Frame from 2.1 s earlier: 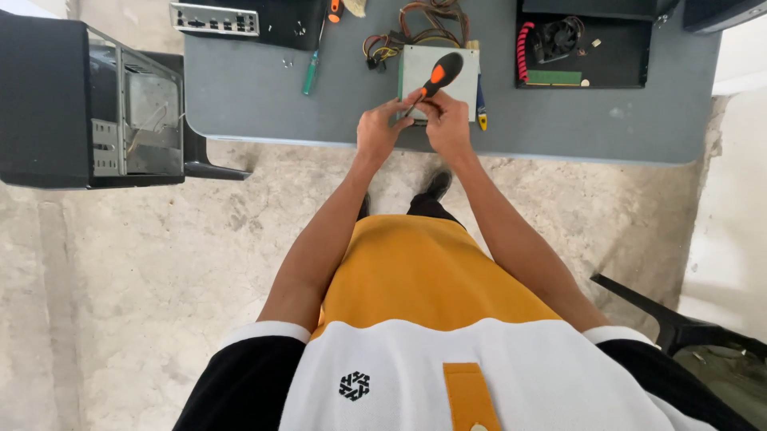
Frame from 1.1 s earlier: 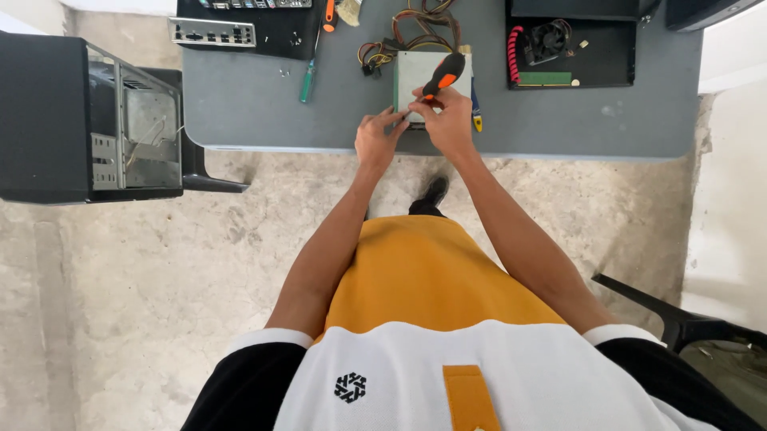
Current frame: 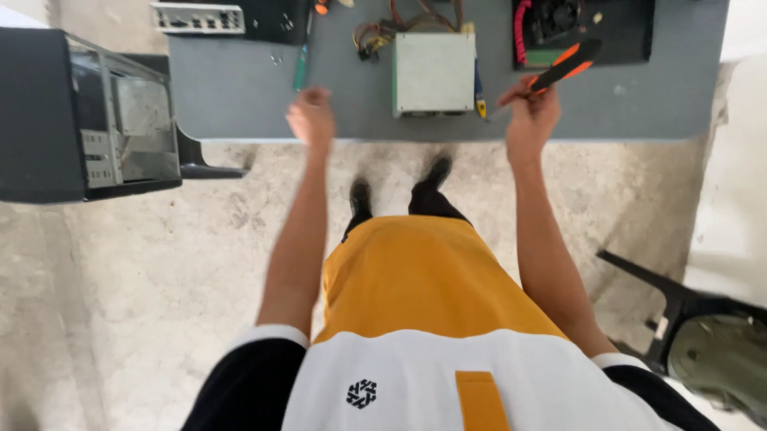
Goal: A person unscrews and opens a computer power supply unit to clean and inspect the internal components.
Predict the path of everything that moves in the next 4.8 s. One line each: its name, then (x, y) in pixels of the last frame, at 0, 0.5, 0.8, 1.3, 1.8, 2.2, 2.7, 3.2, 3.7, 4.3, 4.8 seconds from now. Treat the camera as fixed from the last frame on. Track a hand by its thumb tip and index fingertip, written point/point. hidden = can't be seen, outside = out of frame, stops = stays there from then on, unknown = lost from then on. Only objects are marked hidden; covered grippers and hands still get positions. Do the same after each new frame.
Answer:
black and orange screwdriver: (542, 81) (530, 98) (515, 78) (557, 95) stops
gray metal power supply cover: (435, 73) (435, 73) (427, 68) (427, 62) (434, 46) outside (463, 16) outside outside outside outside
power supply unit with circuit board and cables: (435, 79) (435, 79) (435, 79) (425, 68) (432, 51) (438, 59) stops
paintbrush with blue and yellow handle: (478, 79) (478, 79) (478, 79) (478, 79) (478, 79) (478, 79) (478, 79) (462, 75) (530, 68) outside outside
left hand: (322, 91)/(323, 89) (353, 70)/(343, 75) (389, 50)/(376, 62) (398, 44)/(378, 63) (421, 35)/(381, 36) outside (393, 0)/outside outside outside outside outside
right hand: (516, 103)/(523, 81) (531, 120)/(533, 108) (510, 97)/(509, 82) (454, 33)/(460, 51) (465, 25)/(472, 39) outside outside (462, 103)/(483, 93) (552, 64)/(564, 61) outside outside

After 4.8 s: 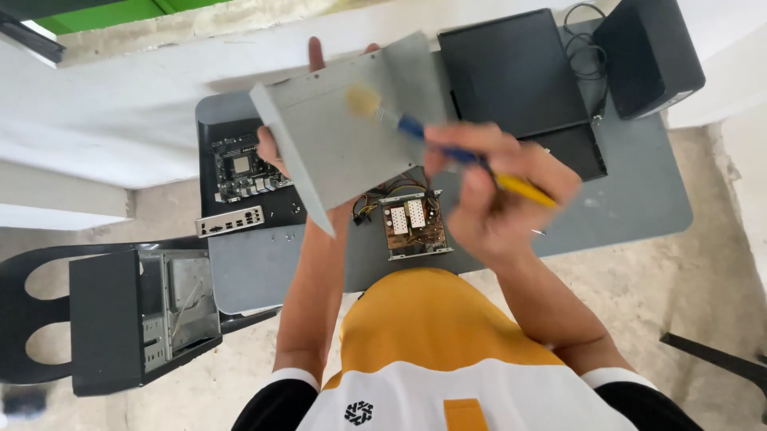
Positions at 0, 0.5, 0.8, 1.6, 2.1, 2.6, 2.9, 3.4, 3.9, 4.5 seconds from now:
gray metal power supply cover: (354, 129) (360, 107) (361, 113) (460, 162) (452, 138) (447, 151) (436, 147) (428, 148) (423, 146) (438, 146)
paintbrush with blue and yellow handle: (446, 145) (444, 154) (446, 156) (431, 153) (446, 180) (447, 141) (427, 149) (443, 146) (442, 159) (428, 140)
left hand: (323, 118)/(377, 66) (362, 100)/(407, 73) (352, 91)/(393, 68) (346, 135)/(384, 118) (397, 124)/(373, 84) (387, 138)/(375, 102) (376, 138)/(367, 103) (375, 143)/(352, 99) (368, 135)/(358, 92) (380, 138)/(369, 112)
right hand: (470, 177)/(487, 166) (438, 156)/(445, 150) (449, 153)/(435, 159) (424, 165)/(420, 164) (447, 195)/(450, 193) (460, 166)/(454, 160) (435, 160)/(426, 159) (462, 151)/(433, 147) (463, 148)/(432, 165) (434, 146)/(421, 142)

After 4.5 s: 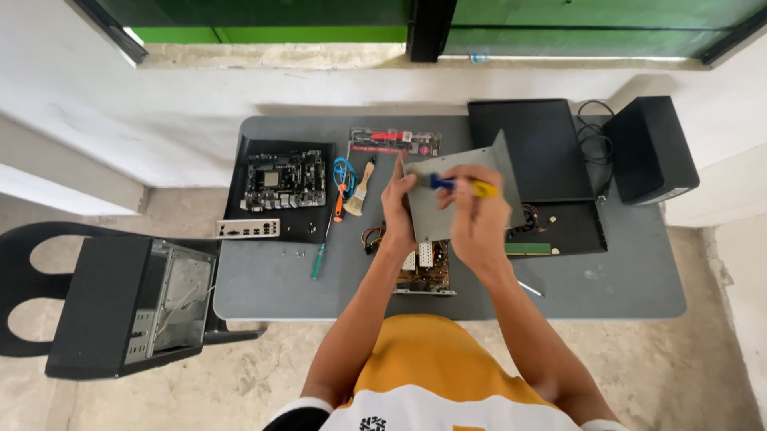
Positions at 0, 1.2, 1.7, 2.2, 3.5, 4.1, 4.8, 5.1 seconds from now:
gray metal power supply cover: (459, 192) (442, 181) (439, 156) (453, 155) (403, 136) (404, 154) (406, 228) (425, 242)
paintbrush with blue and yellow handle: (451, 184) (457, 198) (450, 199) (438, 221) (489, 208) (485, 216) (470, 231) (559, 212)
left hand: (411, 175)/(403, 153) (407, 169)/(382, 134) (411, 190)/(365, 126) (412, 220)/(366, 129) (373, 213)/(298, 129) (369, 200)/(328, 175) (387, 215)/(389, 200) (408, 243)/(403, 217)
right hand: (466, 182)/(454, 178) (478, 199)/(469, 194) (457, 209)/(455, 214) (446, 262)/(444, 257) (495, 226)/(488, 225) (486, 179)/(475, 173) (449, 197)/(450, 215) (599, 196)/(554, 211)

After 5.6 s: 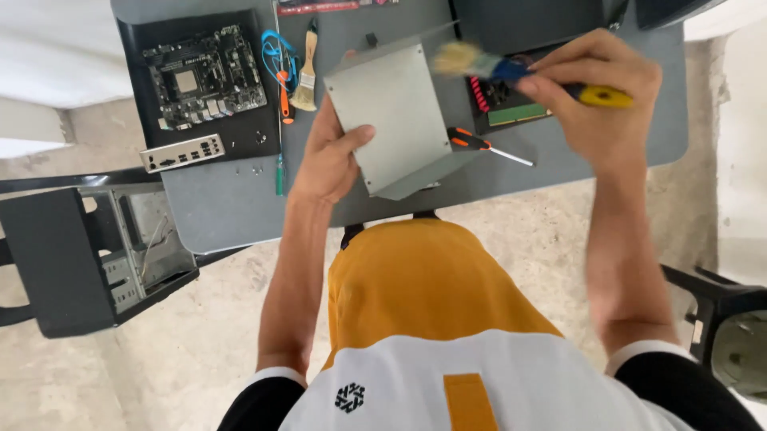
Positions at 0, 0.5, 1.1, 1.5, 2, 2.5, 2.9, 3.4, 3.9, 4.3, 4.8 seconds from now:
gray metal power supply cover: (391, 120) (226, 146) (190, 181) (193, 175) (195, 178) (266, 163) (306, 170) (364, 167) (390, 157) (410, 142) (409, 146)
power supply unit with circuit board and cables: (396, 157) (396, 157) (392, 159) (400, 161) (417, 147) stops
paintbrush with blue and yellow handle: (533, 78) (439, 114) (396, 105) (395, 109) (402, 106) (307, 162) (384, 126) (421, 178) (489, 166) (524, 114) (471, 146)
left hand: (376, 128)/(352, 63) (218, 160)/(174, 124) (180, 194)/(151, 164) (181, 186)/(156, 154) (182, 190)/(165, 157) (224, 139)/(246, 128) (273, 146)/(280, 131) (326, 150)/(324, 126) (348, 145)/(335, 112) (375, 123)/(362, 94) (369, 114)/(356, 92)
right hand: (517, 78)/(533, 81) (450, 120)/(438, 134) (360, 159)/(393, 134) (362, 160)/(391, 135) (392, 130)/(392, 122) (311, 138)/(312, 151) (383, 112)/(394, 134) (408, 168)/(428, 175) (501, 134)/(486, 163) (516, 95)/(529, 121) (450, 156)/(470, 154)

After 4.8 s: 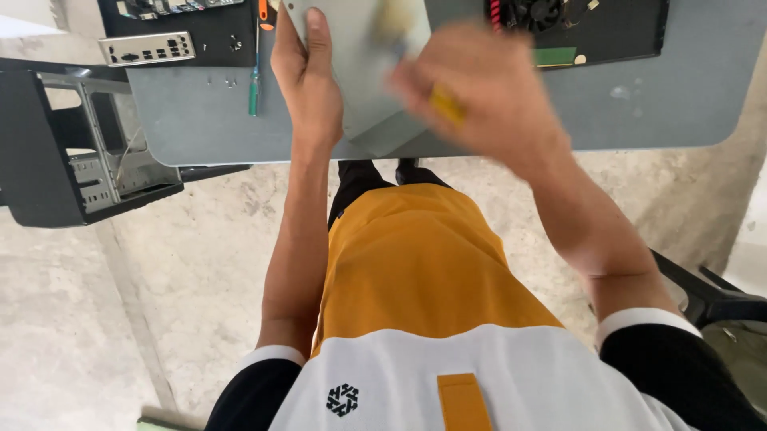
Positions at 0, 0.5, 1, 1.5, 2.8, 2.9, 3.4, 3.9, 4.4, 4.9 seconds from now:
gray metal power supply cover: (366, 66) (360, 65) (376, 57) (373, 36) (381, 58) (379, 58) (368, 64) (375, 58) (371, 47) (431, 84)
paintbrush with blue and yellow handle: (417, 69) (399, 101) (420, 62) (420, 25) (386, 55) (412, 33) (465, 45) (413, 158) (473, 111) (541, 131)
left hand: (310, 11)/outside (306, 18)/outside (320, 4)/outside outside/(313, 25) (332, 12)/outside (326, 13)/outside (317, 21)/outside (286, 37)/outside (287, 32)/outside (394, 49)/(393, 43)
right hand: (389, 78)/(415, 80) (383, 90)/(386, 111) (420, 50)/(405, 75) outside/(414, 34) (365, 94)/(372, 73) (393, 64)/(405, 48) (462, 56)/(456, 57) (432, 138)/(411, 163) (518, 74)/(475, 112) (555, 73)/(532, 82)

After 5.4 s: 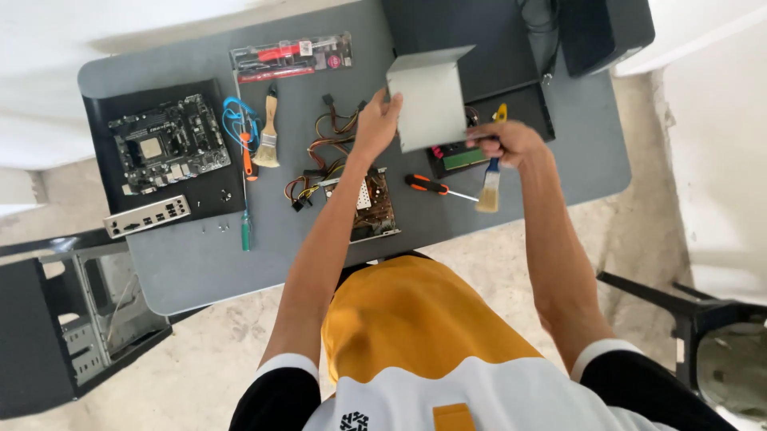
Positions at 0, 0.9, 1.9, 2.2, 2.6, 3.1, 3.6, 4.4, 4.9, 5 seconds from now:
black and orange screwdriver: (443, 189) (443, 189) (443, 189) (450, 202) (504, 221) (509, 302) (429, 224) (401, 226) stops
power supply unit with circuit board and cables: (364, 206) (364, 206) (374, 210) (393, 247) (392, 250) (361, 265) (368, 267) (373, 249) (359, 252) (357, 249)
paintbrush with blue and yellow handle: (494, 162) (495, 63) (463, 156) stops
left hand: (401, 90)/(387, 89) (351, 232)/(339, 214) (382, 240)/(375, 227) (377, 237)/(372, 220) (383, 228)/(378, 212) (384, 262)/(378, 248) (381, 224)/(381, 217) (387, 227)/(370, 190) stops
right hand: (475, 133)/(463, 137) (549, 18)/(528, 30) (447, 184)/(454, 174) (434, 203)/(437, 187) (493, 218)/(504, 202) (550, 307)/(530, 287) (443, 244)/(433, 230) (405, 215)/(407, 223) (404, 214)/(403, 219) (404, 214)/(404, 217)

